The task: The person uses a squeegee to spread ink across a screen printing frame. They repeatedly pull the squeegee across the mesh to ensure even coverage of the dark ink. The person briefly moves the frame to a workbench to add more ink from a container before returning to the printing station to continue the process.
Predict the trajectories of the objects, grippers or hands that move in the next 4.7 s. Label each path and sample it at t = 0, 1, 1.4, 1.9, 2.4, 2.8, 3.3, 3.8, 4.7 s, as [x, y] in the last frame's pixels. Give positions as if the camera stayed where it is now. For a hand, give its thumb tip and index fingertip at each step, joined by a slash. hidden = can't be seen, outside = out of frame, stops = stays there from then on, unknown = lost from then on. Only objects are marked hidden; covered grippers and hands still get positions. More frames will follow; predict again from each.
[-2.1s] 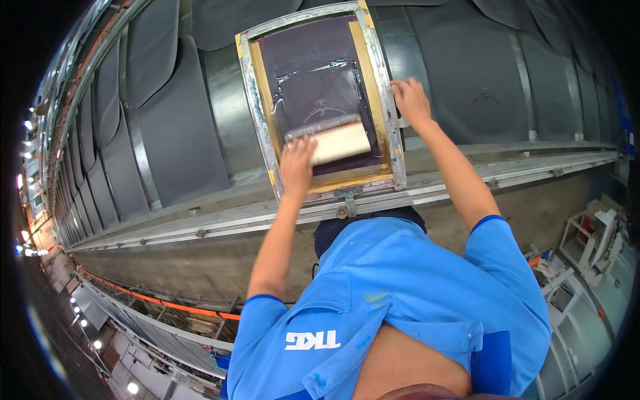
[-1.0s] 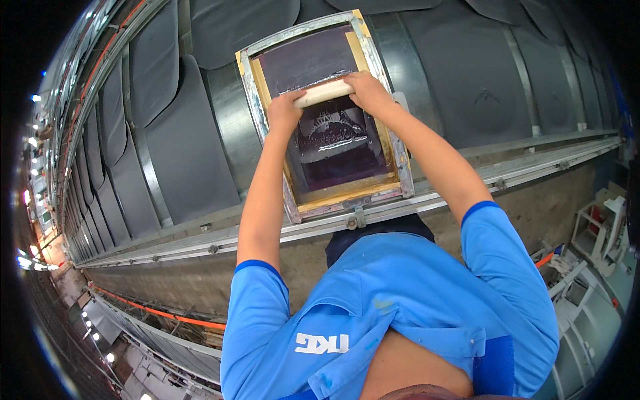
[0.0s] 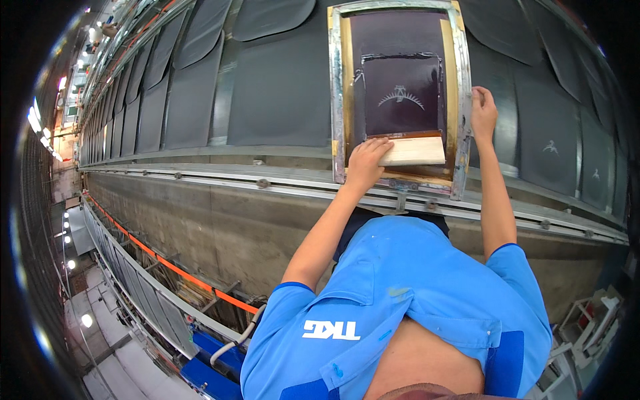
wooden-handled squeegee: [406, 150] [288, 110] [283, 168] [291, 81] [287, 124] [294, 101] [292, 144] [246, 142] [197, 162]
metal screen printing frame: [399, 94] [281, 94] [288, 103] [281, 100] [281, 100] [281, 100] [288, 99] [226, 98] [199, 114]
left hand: [379, 164]/[391, 142] [275, 136]/[275, 114] [259, 177]/[274, 162] [267, 89]/[280, 79] [264, 130]/[275, 119] [271, 104]/[282, 94] [270, 150]/[277, 136] [230, 155]/[234, 137] [182, 172]/[187, 159]
right hand: [475, 89]/[475, 87] [339, 89]/[342, 87] [348, 92]/[352, 91] [311, 90]/[311, 75] [312, 132]/[305, 116] [318, 108]/[314, 93] [357, 93]/[365, 91] [291, 72]/[299, 71] [228, 100]/[234, 97]

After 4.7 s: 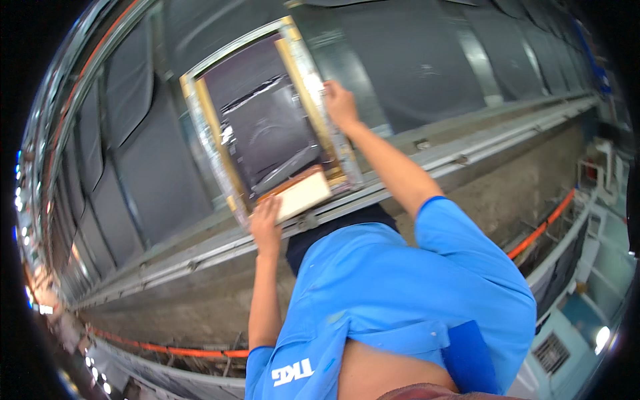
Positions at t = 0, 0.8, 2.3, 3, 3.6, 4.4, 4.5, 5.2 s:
wooden-handled squeegee: [296, 195] [284, 143] [280, 173] [196, 225] [172, 180] [167, 164] [168, 164] [193, 215]
metal screen printing frame: [272, 122] [267, 124] [246, 124] [167, 184] [168, 188] [168, 188] [168, 188] [175, 179]
left hand: [271, 222]/[278, 198] [257, 158]/[266, 143] [260, 195]/[260, 175] [187, 244]/[182, 227] [162, 195]/[164, 181] [157, 178]/[159, 167] [159, 180]/[161, 169] [183, 227]/[181, 217]
right hand: [325, 87]/[325, 83] [315, 138]/[302, 126] [318, 71]/[319, 69] [208, 146]/[211, 142] [177, 173]/[180, 151] [181, 157]/[176, 150] [184, 159]/[179, 152] [214, 139]/[218, 132]

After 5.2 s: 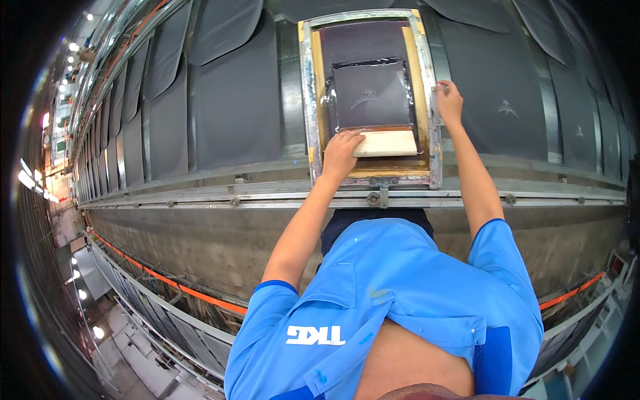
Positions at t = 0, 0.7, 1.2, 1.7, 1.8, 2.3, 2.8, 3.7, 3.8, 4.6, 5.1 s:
wooden-handled squeegee: [380, 143] [265, 155] [255, 182] [248, 100] [252, 118] [248, 93] [254, 157] [199, 170] [194, 172] [189, 167] [172, 128]
metal screen printing frame: [370, 95] [246, 112] [247, 119] [235, 119] [235, 119] [235, 119] [235, 119] [185, 132] [182, 135] [190, 139] [174, 139]
left hand: [353, 151]/[362, 137] [246, 169]/[249, 153] [236, 187]/[242, 174] [231, 111]/[238, 99] [232, 126]/[240, 116] [231, 105]/[237, 94] [237, 165]/[242, 153] [191, 182]/[190, 170] [185, 182]/[185, 170] [177, 177]/[179, 166] [164, 140]/[163, 129]
right hand: [439, 84]/[441, 81] [309, 90]/[313, 88] [305, 99]/[310, 96] [266, 106]/[265, 92] [271, 123]/[265, 108] [270, 96]/[264, 85] [274, 157]/[277, 142] [216, 109]/[222, 105] [212, 115]/[217, 111] [214, 123]/[220, 120] [194, 118]/[199, 114]

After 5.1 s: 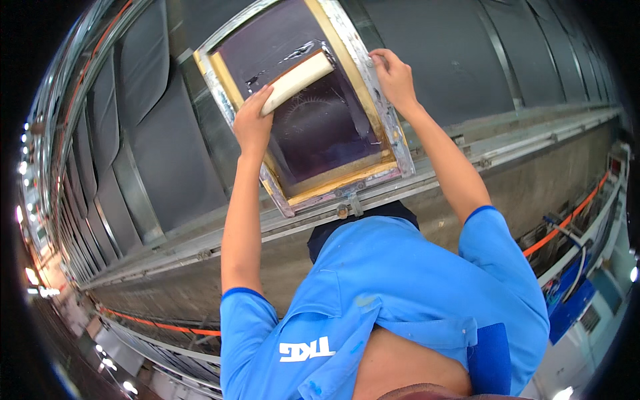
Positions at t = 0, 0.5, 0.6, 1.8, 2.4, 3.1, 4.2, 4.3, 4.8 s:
wooden-handled squeegee: [295, 82] [288, 111] [291, 111] [327, 154] [325, 131] [320, 110] [254, 187] [232, 196] [209, 215]
metal screen printing frame: [302, 101] [314, 104] [316, 104] [306, 103] [307, 105] [307, 105] [210, 141] [194, 155] [182, 169]
left hand: [268, 110]/[271, 86] [263, 144]/[268, 117] [264, 145]/[268, 119] [297, 175]/[307, 153] [292, 150]/[304, 131] [289, 125]/[297, 111] [241, 210]/[235, 192] [222, 218]/[217, 200] [203, 234]/[199, 218]
right hand: [376, 58]/[373, 55] [373, 62]/[369, 58] [369, 61]/[364, 56] [380, 73]/[378, 70] [357, 128]/[344, 113] [350, 107]/[339, 95] [270, 86]/[275, 80] [244, 105]/[248, 99] [221, 133]/[225, 127]

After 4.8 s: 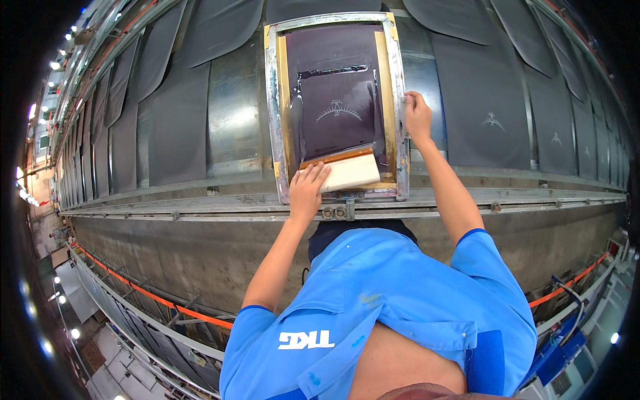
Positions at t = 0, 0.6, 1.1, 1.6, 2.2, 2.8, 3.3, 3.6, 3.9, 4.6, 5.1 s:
wooden-handled squeegee: [344, 171] [344, 97] [348, 151] [345, 110] [357, 152] [257, 153] [197, 166] [190, 174] [200, 185] [196, 157] [196, 117]
metal screen printing frame: [336, 106] [339, 111] [339, 111] [339, 111] [346, 108] [230, 110] [183, 132] [183, 135] [195, 134] stops
left hand: [317, 190]/[329, 168] [311, 111]/[324, 95] [317, 157]/[332, 141] [316, 115]/[329, 104] [330, 161]/[340, 146] [239, 173]/[240, 153] [185, 181]/[187, 165] [180, 193]/[181, 176] [186, 196]/[190, 181] [183, 163]/[189, 152] [181, 126]/[188, 117]
right hand: [409, 97]/[408, 95] [367, 95]/[372, 76] [375, 156]/[368, 138] [372, 116]/[364, 100] [416, 97]/[417, 95] [303, 70]/[308, 64] [229, 105]/[233, 103] [224, 110]/[228, 108] [235, 113]/[241, 111] [212, 156]/[206, 146] [212, 117]/[207, 109]

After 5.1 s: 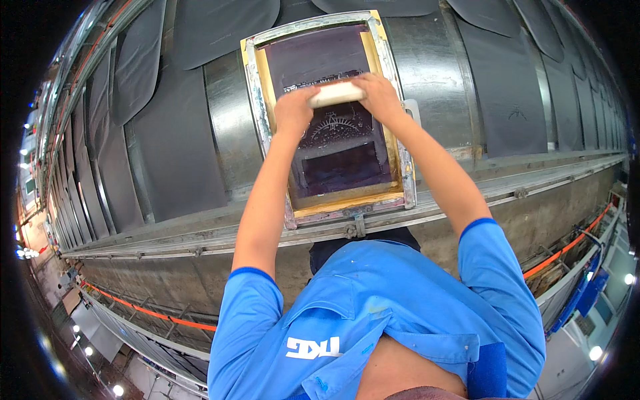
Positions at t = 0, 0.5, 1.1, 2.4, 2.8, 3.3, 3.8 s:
wooden-handled squeegee: [335, 94] [339, 132] [341, 160] [199, 181] [191, 144] [192, 158] [208, 195]
metal screen printing frame: [330, 118] [330, 118] [323, 111] [193, 156] [184, 165] stops
left hand: [303, 106]/[317, 93] [305, 145]/[319, 130] [312, 179]/[324, 157] [186, 198]/[186, 183] [176, 155]/[181, 143] [179, 169]/[183, 158] [192, 201]/[197, 191]
right hand: [363, 96]/[354, 85] [385, 132]/[393, 113] [406, 85]/[405, 80] [242, 137]/[247, 127] [210, 146]/[203, 135] [212, 159]/[202, 146] [229, 200]/[219, 186]

